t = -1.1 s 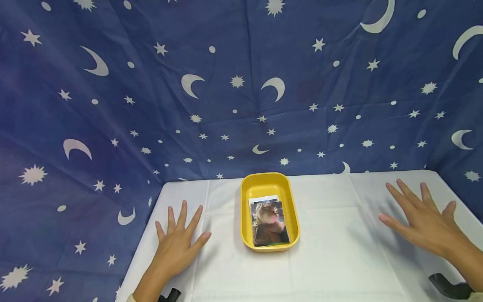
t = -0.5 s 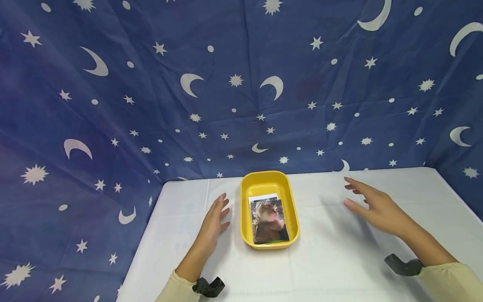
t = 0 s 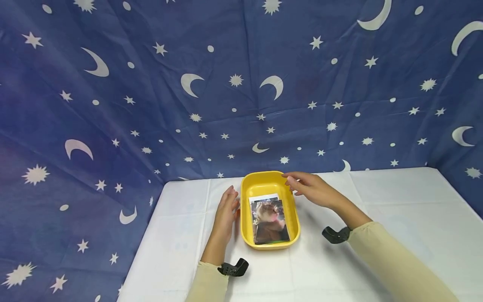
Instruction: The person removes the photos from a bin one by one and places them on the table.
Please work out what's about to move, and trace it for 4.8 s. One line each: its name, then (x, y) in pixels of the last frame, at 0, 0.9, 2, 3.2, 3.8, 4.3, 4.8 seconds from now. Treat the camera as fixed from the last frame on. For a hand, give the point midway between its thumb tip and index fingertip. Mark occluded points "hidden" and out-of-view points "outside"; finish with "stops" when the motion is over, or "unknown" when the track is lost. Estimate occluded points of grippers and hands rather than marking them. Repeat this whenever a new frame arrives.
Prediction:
brown monkey photo: (269, 221) (269, 221) (272, 222) (268, 222) (265, 217) (279, 191) (310, 194)
left hand: (233, 189) (243, 195) stops
right hand: (284, 180) (258, 200) (262, 208) (262, 207) (267, 201) (282, 174) (309, 176)

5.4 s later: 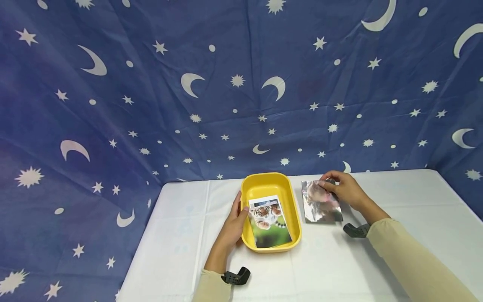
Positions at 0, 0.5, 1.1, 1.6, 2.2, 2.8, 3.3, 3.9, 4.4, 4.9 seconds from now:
tiger cub photo: (270, 225) (270, 225) (270, 225) (270, 225) (270, 225) (270, 225) (271, 226) (270, 227) (270, 224) (297, 207)
right hand: (319, 182) (317, 182) (319, 184) (324, 183) (286, 180) (258, 206) (261, 213) (262, 212) (267, 207) (298, 189)

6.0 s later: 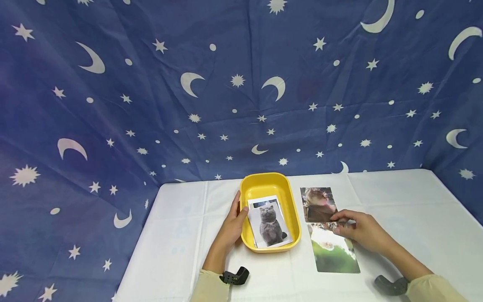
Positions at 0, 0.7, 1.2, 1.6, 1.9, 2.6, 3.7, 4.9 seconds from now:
right hand: (331, 225) (334, 223) (319, 201) (275, 189) (256, 199) (259, 210) (268, 205) (271, 206)

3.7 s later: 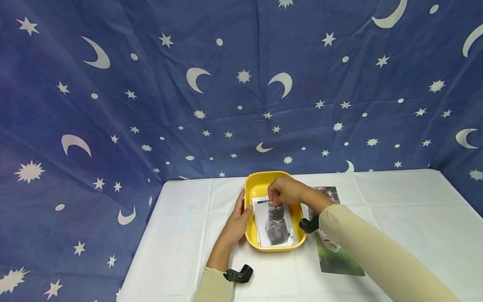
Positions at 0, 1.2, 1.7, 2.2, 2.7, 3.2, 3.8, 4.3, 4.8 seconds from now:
gray cat photo: (277, 225) (273, 221) (274, 217) (307, 196) (357, 198) (366, 200) (360, 199) (359, 200) (357, 201)
right hand: (272, 204) (276, 205) (280, 198) (316, 179) (359, 178) (365, 180) (360, 182) (362, 182) (359, 177)

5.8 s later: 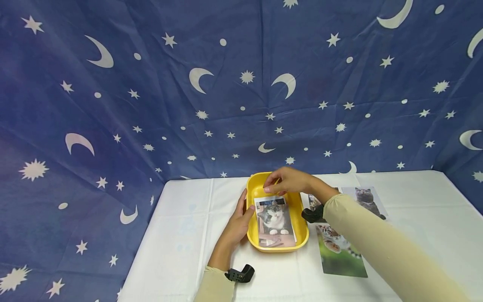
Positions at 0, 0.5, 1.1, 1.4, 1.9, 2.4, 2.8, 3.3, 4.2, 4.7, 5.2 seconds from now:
gray and white kitten photo: (275, 225) (276, 225) (276, 224) (278, 215) (339, 215) (386, 242) (386, 249) (386, 252) (386, 252) (388, 245) (388, 245)
right hand: (265, 191) (262, 207) (273, 215) (276, 196) (336, 193) (378, 216) (378, 226) (381, 230) (384, 223) (327, 196) (269, 190)

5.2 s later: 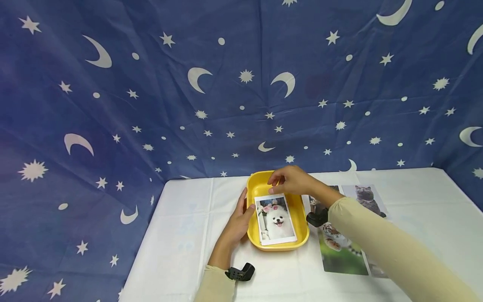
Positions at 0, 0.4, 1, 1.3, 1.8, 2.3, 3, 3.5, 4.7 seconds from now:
white fluffy dog photo: (275, 220) (275, 220) (272, 221) (275, 223) (329, 194) (408, 188) (409, 197) (406, 197) (401, 203)
right hand: (269, 189) (265, 196) (270, 199) (272, 204) (332, 173) (425, 173) (417, 178) (416, 179) (352, 159)

